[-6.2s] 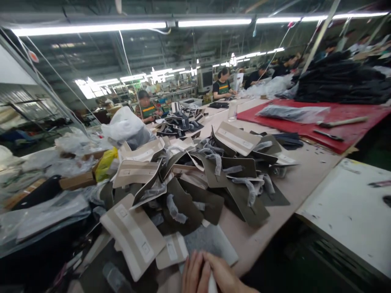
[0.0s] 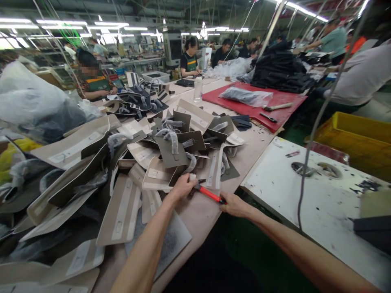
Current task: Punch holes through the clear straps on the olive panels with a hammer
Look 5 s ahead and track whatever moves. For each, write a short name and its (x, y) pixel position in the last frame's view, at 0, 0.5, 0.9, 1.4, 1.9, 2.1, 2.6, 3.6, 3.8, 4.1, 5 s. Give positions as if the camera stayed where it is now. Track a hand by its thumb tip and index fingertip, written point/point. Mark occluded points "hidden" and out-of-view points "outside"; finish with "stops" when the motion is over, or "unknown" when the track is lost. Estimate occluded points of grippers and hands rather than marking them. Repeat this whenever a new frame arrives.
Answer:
red and black claw hammer: (209, 194) (208, 202) (208, 199) (208, 199) (208, 199) (208, 199) (208, 199) (208, 199) (208, 199) (207, 199) (178, 209)
white-wrapped metal hole punch: (192, 178) (164, 235) (115, 277) (118, 280) (118, 280) (114, 280) (112, 261) (130, 233) (135, 233) (137, 229) (139, 234)
olive panel with clear strap and beige back: (150, 198) (150, 198) (150, 198) (150, 201) (157, 253) (151, 257) (151, 261) (158, 263) stops
left hand: (196, 180)/(193, 183) (170, 240)/(170, 231) (122, 272)/(120, 269) (123, 272)/(122, 268) (124, 272)/(121, 266) (121, 273)/(120, 265) (119, 261)/(115, 248) (137, 232)/(135, 227) (141, 234)/(138, 229) (142, 233)/(143, 228) (143, 237)/(145, 230)
right hand: (222, 207)/(220, 203) (210, 205)/(213, 203) (159, 218)/(164, 204) (164, 215)/(157, 205) outside/(151, 282) outside/(143, 290) (137, 274)/(142, 252) (144, 268)/(145, 254) (146, 271)/(145, 247) (198, 206)/(198, 201) (169, 230)/(173, 232)

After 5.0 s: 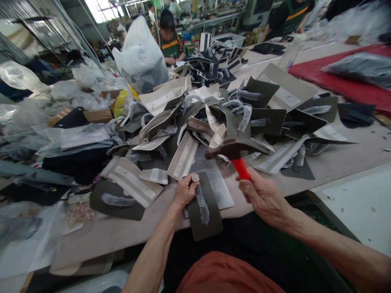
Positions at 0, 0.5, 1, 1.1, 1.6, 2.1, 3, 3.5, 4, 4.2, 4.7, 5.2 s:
red and black claw hammer: (243, 173) (223, 184) (227, 179) (230, 178) (228, 178) (233, 174) (229, 174) (234, 169) (234, 191) stops
white-wrapped metal hole punch: (195, 179) (194, 181) (195, 179) (196, 179) (195, 178) (196, 178) (193, 177) (195, 178) (194, 179) (191, 184) (180, 185) (180, 187)
olive panel with clear strap and beige back: (203, 206) (203, 206) (203, 206) (203, 206) (203, 206) (203, 206) (214, 200) (203, 206) stops
left hand: (198, 183)/(200, 179) (197, 183)/(198, 181) (197, 183)/(199, 179) (197, 183)/(199, 179) (197, 182)/(199, 179) (198, 183)/(198, 172) (197, 180)/(198, 177) (198, 181)/(200, 176) (197, 182)/(197, 176) (196, 189)/(195, 183) (185, 187)/(183, 182) (184, 189)/(183, 183)
right hand: (242, 182)/(240, 187) (223, 182)/(228, 187) (224, 183)/(229, 186) (226, 181)/(230, 185) (225, 182)/(228, 185) (232, 173)/(233, 177) (227, 174)/(224, 171) (228, 167)/(226, 161) (218, 184)/(217, 173) (217, 188)/(216, 175) (209, 191)/(208, 177) (205, 190)/(204, 177)

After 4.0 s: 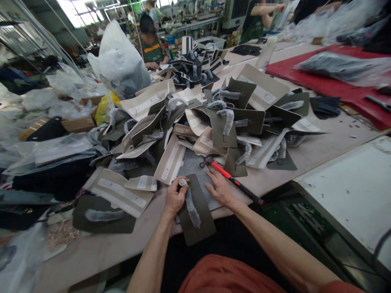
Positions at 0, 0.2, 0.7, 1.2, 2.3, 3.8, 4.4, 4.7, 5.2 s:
white-wrapped metal hole punch: (183, 183) (180, 189) (169, 191) (169, 193) (135, 196) (180, 177) (181, 177) (182, 177) (184, 180)
olive panel with clear strap and beige back: (193, 210) (193, 210) (193, 210) (193, 210) (189, 211) (199, 205) (197, 209) stops
left hand: (186, 186)/(186, 179) (185, 193)/(184, 187) (174, 192)/(172, 187) (173, 195)/(172, 189) (145, 195)/(138, 193) (185, 177)/(181, 174) (185, 178)/(183, 174) (186, 179)/(184, 175) (189, 182)/(187, 178)
right hand: (207, 185)/(206, 174) (207, 189)/(205, 176) (199, 193)/(198, 178) (195, 192)/(193, 179) (197, 196)/(194, 195) (195, 200)/(196, 190) (191, 201)/(193, 191) (190, 202)/(193, 191) (195, 202)/(195, 191)

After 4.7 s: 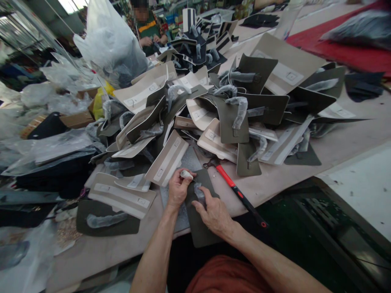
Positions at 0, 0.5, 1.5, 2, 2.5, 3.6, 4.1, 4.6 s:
red and black claw hammer: (233, 186) (233, 186) (235, 179) (225, 186) (232, 178) (236, 189) stops
white-wrapped metal hole punch: (186, 175) (189, 177) (193, 179) (192, 180) (193, 178) (173, 161) (195, 217) hidden
olive panel with clear strap and beige back: (204, 208) (204, 208) (204, 208) (204, 208) (204, 208) (204, 208) (196, 217) hidden
left hand: (191, 177)/(189, 172) (194, 180)/(192, 175) (196, 182)/(198, 177) (196, 182)/(198, 180) (196, 183)/(199, 179) (185, 165)/(178, 162) (203, 218)/(201, 217) unknown
right hand: (196, 202)/(199, 189) (201, 203)/(202, 190) (226, 186)/(234, 193) (224, 187)/(232, 192) (228, 184)/(236, 193) (206, 201)/(197, 187) (220, 190)/(219, 177) (221, 187)/(223, 176)

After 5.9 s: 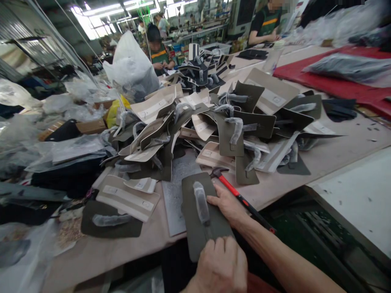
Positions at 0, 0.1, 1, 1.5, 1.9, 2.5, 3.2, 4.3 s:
red and black claw hammer: (237, 195) (237, 195) (237, 195) (237, 195) (237, 195) (241, 201) (227, 175) hidden
white-wrapped metal hole punch: hidden hidden (188, 186) (192, 175) (194, 176) (198, 176) (199, 180) hidden
left hand: (233, 249)/(234, 247) (229, 242)/(230, 240) (196, 186)/(194, 184) (196, 175)/(193, 173) (198, 177)/(196, 174) (202, 179)/(202, 175) (201, 183)/(203, 178) unknown
right hand: (207, 197)/(203, 186) (209, 196)/(209, 182) (210, 201)/(198, 194) (210, 198)/(199, 191) (211, 199)/(200, 190) (232, 200)/(235, 201) (225, 180)/(231, 185) unknown

